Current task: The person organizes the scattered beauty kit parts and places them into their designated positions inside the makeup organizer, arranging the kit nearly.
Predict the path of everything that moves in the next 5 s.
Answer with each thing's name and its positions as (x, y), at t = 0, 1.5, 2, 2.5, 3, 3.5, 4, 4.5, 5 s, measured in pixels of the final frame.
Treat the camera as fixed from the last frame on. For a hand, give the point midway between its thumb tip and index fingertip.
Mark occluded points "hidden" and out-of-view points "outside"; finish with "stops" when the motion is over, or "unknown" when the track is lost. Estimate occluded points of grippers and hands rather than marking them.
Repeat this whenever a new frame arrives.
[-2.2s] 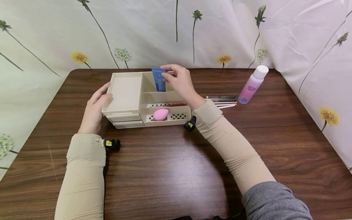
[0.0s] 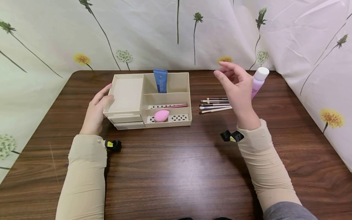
pink bottle with white cap: (256, 85) (256, 85) (252, 88) (252, 88) (252, 87) (251, 87) stops
right hand: (210, 68) (251, 60) (253, 67) (248, 74) (247, 75) (246, 75) (245, 74) (243, 76) (241, 78)

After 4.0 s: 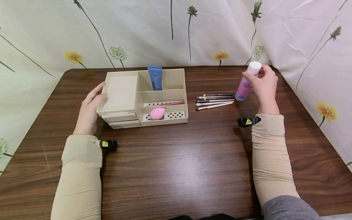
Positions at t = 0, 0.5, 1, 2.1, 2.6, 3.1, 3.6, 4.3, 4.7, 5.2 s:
pink bottle with white cap: (246, 82) (246, 82) (245, 82) (244, 79) (243, 74) (239, 71) (232, 69) (223, 69) (218, 70) (212, 70)
right hand: (241, 70) (239, 72) (237, 73) (237, 69) (236, 64) (233, 61) (226, 61) (218, 61) (213, 62) (207, 64)

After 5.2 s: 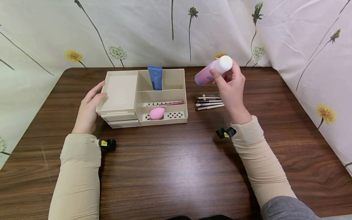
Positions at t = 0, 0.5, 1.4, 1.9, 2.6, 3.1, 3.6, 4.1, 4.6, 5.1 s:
pink bottle with white cap: (212, 71) (207, 72) (198, 74) (191, 77) (185, 81) (181, 75) (179, 73) (178, 75) stops
right hand: (207, 65) (202, 67) (192, 71) (187, 76) (180, 79) (172, 70) (168, 66) (167, 70) (167, 74) (166, 73)

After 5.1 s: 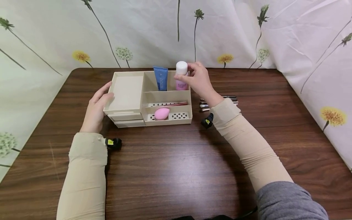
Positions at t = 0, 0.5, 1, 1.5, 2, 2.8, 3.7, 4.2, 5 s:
right hand: (171, 74) (179, 70) (193, 74) (206, 82) (212, 90) (212, 96) (213, 98) (212, 98) (213, 92)

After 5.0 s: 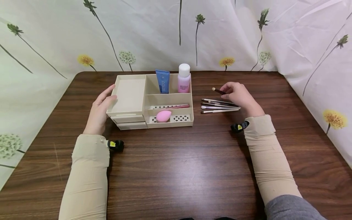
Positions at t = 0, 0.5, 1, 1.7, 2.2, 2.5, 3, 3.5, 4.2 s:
dark makeup brush with light tip: (222, 92) (222, 86) (219, 82) (210, 83) (198, 89) (187, 92) (172, 91) (156, 90) (143, 90)
right hand: (214, 94) (213, 85) (211, 79) (200, 81) (188, 84) (178, 86) (163, 85) (146, 85) (132, 84)

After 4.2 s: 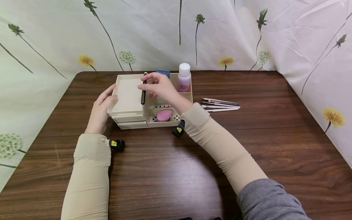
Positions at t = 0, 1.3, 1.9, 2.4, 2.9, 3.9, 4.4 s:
dark makeup brush with light tip: (144, 89) (117, 96) stops
right hand: (133, 83) (133, 86) (155, 88) (175, 87) (189, 85) (206, 92) (208, 95)

